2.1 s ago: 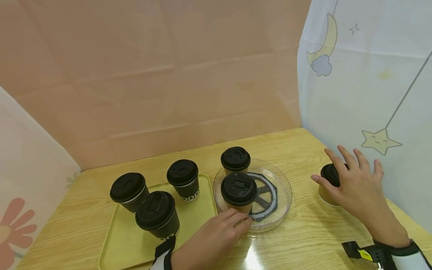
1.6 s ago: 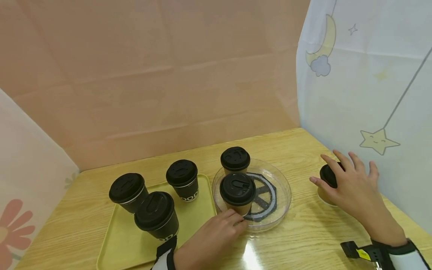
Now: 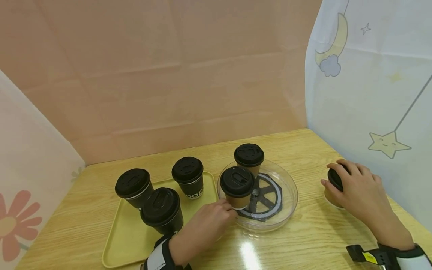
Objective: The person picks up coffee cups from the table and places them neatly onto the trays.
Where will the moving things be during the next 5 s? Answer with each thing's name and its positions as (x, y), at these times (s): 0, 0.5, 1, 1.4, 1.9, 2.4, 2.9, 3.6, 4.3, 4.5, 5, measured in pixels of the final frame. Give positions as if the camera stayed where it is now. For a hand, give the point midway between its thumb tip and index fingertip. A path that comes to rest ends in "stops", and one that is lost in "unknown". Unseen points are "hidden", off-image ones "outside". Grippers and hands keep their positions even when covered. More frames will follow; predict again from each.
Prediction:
brown paper coffee cup with black lid: (238, 187) (236, 185) (237, 185) (236, 185) (235, 182) (235, 179) (235, 179) (235, 176) (235, 175) stops
brown paper coffee cup with black lid: (249, 160) (252, 160) (252, 161) (252, 161) (256, 161) (259, 161) (260, 161) (263, 162) (266, 163) stops
left hand: (233, 222) (230, 217) (242, 220) (244, 226) (236, 220) (233, 216) (241, 224) (236, 219) (240, 219) (245, 224) (239, 221)

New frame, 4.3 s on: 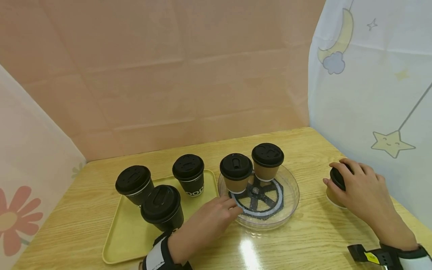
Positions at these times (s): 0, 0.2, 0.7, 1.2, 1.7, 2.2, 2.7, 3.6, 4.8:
brown paper coffee cup with black lid: (338, 185) (338, 185) (338, 185) (339, 184) (342, 184) (337, 175) (332, 173) (292, 192) (271, 192)
right hand: (334, 175) (334, 175) (334, 175) (335, 174) (341, 176) (338, 166) (335, 172) (298, 198) (274, 197)

